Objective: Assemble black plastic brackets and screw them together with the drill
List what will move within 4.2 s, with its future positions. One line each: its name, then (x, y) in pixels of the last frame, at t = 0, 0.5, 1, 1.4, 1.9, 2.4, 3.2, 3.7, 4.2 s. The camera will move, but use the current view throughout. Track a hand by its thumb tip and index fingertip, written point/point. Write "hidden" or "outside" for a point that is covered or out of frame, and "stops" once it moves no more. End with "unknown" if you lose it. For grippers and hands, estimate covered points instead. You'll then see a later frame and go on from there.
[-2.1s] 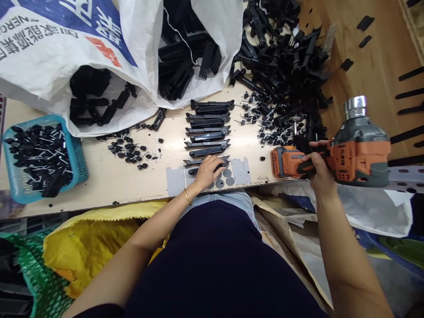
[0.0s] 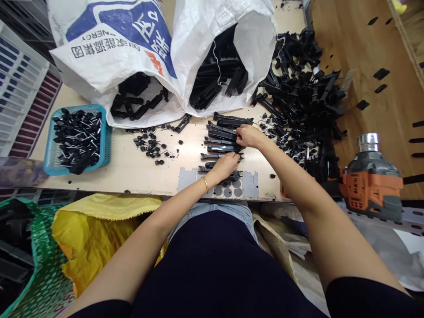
folded black plastic bracket: (209, 156) (225, 162) (220, 173) (197, 245) (204, 214) (207, 183) (205, 189) (197, 188) (200, 179)
folded black plastic bracket: (221, 148) (222, 158) (218, 180) (187, 274) (215, 219) (207, 170) (212, 170) (201, 164) (200, 163)
left hand: (235, 163)/(238, 161) (222, 167)/(224, 162) (214, 182)/(209, 173) (200, 268)/(211, 254) (224, 208)/(226, 194) (213, 181)/(205, 154) (215, 183)/(211, 157) (211, 175)/(203, 152) (204, 178)/(196, 155)
right hand: (239, 138)/(238, 136) (233, 156)/(237, 151) (228, 182)/(237, 171) (216, 273)/(228, 260) (220, 193)/(229, 189) (217, 153)/(220, 168) (221, 161)/(225, 172) (207, 165)/(215, 170) (207, 152)/(211, 166)

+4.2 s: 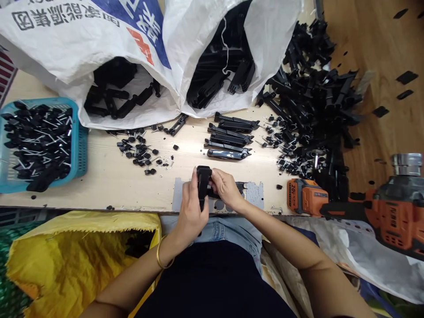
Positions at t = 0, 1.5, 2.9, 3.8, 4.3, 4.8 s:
folded black plastic bracket: (200, 199) (186, 181) stops
folded black plastic bracket: (203, 185) (232, 128) (229, 212) (209, 221) (231, 197) (206, 158)
left hand: (205, 196)/(196, 169) (208, 163)/(203, 143) (224, 220)/(215, 188) (210, 212)/(204, 188) (230, 212)/(234, 189) (210, 172)/(203, 158)
right hand: (210, 168)/(213, 182) (252, 143)/(251, 142) (212, 210)/(220, 227) (217, 232)/(222, 238) (237, 178)/(235, 179) (253, 124)/(256, 124)

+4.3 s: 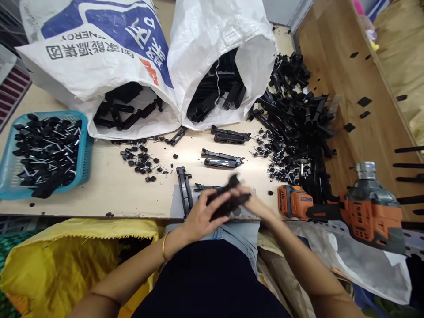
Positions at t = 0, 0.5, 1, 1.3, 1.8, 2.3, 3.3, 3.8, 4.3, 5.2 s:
folded black plastic bracket: (225, 200) (204, 166) (212, 170) (237, 184) (237, 184) (237, 184) (222, 186) (190, 199) hidden hidden
folded black bracket pair: (230, 136) (229, 136) (229, 136) (229, 141) (223, 187) (209, 196) (201, 199) (186, 200) hidden hidden
folded black bracket pair: (222, 160) (222, 160) (222, 160) (222, 160) (222, 160) (222, 160) (225, 183) (193, 188) hidden hidden
folded black bracket pair: (205, 189) (205, 189) (205, 189) (205, 189) (205, 189) (205, 189) (211, 197) (186, 220) hidden hidden
left hand: (225, 214)/(228, 192) (207, 178)/(201, 166) (214, 183)/(208, 166) (224, 168)/(218, 158) (233, 210)/(225, 191) unknown
right hand: (231, 183)/(229, 185) (244, 136)/(247, 136) (240, 141)/(239, 137) (244, 147)/(243, 148) (222, 206)/(222, 212) (223, 213)/(223, 221) (225, 184)/(221, 175) (191, 215)/(190, 186) unknown

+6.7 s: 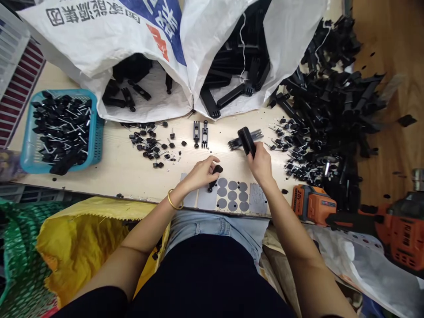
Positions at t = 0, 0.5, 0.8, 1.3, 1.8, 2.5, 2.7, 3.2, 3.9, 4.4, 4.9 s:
long black plastic arm: (246, 142) (235, 171) (235, 156) (238, 187) (232, 182) stops
short black ball-joint link: (214, 177) (218, 172) (216, 172) (212, 174) (216, 179) (221, 182) (224, 179) stops
left hand: (217, 174)/(220, 164) (221, 175)/(220, 163) (217, 173)/(219, 166) (215, 175)/(216, 167) (218, 179)/(220, 170) (223, 181)/(226, 173) (224, 181)/(227, 173) (226, 184)/(228, 175) (225, 184)/(226, 176) (225, 184)/(223, 174) (227, 179)/(229, 172)
right hand: (248, 157)/(247, 152) (237, 177)/(241, 167) (234, 160)/(241, 140) (246, 194)/(247, 190) (228, 187)/(235, 181) (229, 188)/(231, 172) (230, 188)/(231, 173) (229, 187)/(232, 172) (229, 189)/(229, 172) (229, 187)/(230, 171) (230, 187)/(233, 168)

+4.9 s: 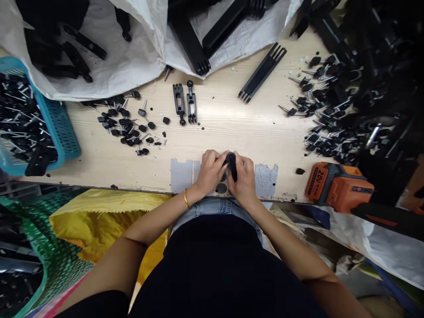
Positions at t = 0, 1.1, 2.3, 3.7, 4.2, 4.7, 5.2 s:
long black plastic arm: (232, 165) (231, 164) (230, 165) (233, 187) (235, 185) (234, 184) (235, 182)
short black ball-joint link: (225, 162) (225, 158) (214, 150) hidden hidden hidden hidden
black forked bracket arm: hidden hidden (287, 169) (255, 148) (256, 149) (261, 152) (266, 153)
left hand: (228, 161)/(230, 151) (228, 157)/(234, 146) (225, 172)/(238, 163) (227, 196)/(227, 185) (224, 193)/(224, 186) (222, 189)/(224, 184) (223, 186)/(226, 180)
right hand: (231, 170)/(233, 147) (230, 172)/(233, 147) (287, 132)/(303, 120) (232, 169)/(235, 181) (232, 168)/(235, 180) (236, 166)/(238, 177) (242, 163)/(242, 175)

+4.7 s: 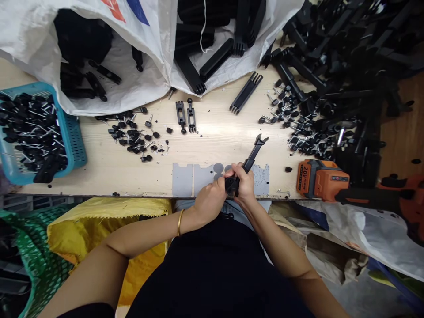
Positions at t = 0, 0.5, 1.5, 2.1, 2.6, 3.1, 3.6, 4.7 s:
long black plastic arm: (231, 185) (232, 183) (218, 156) (220, 156) (218, 165) (222, 164) stops
black forked bracket arm: (252, 155) (257, 156) (253, 154) (250, 165) (266, 163) (263, 162) stops
left hand: (221, 188)/(222, 185) (221, 186)/(223, 180) (234, 164)/(238, 149) (234, 169)/(239, 154) (236, 180)/(235, 161) (236, 176)/(239, 159) (157, 131)/(161, 126) (201, 163)/(203, 157)
right hand: (231, 164)/(234, 174) (236, 161)/(237, 172) (257, 122)/(254, 119) (259, 149)/(257, 143) (234, 173)/(235, 162) (278, 134)/(284, 124) (290, 124)/(293, 118) (245, 164)/(241, 169)

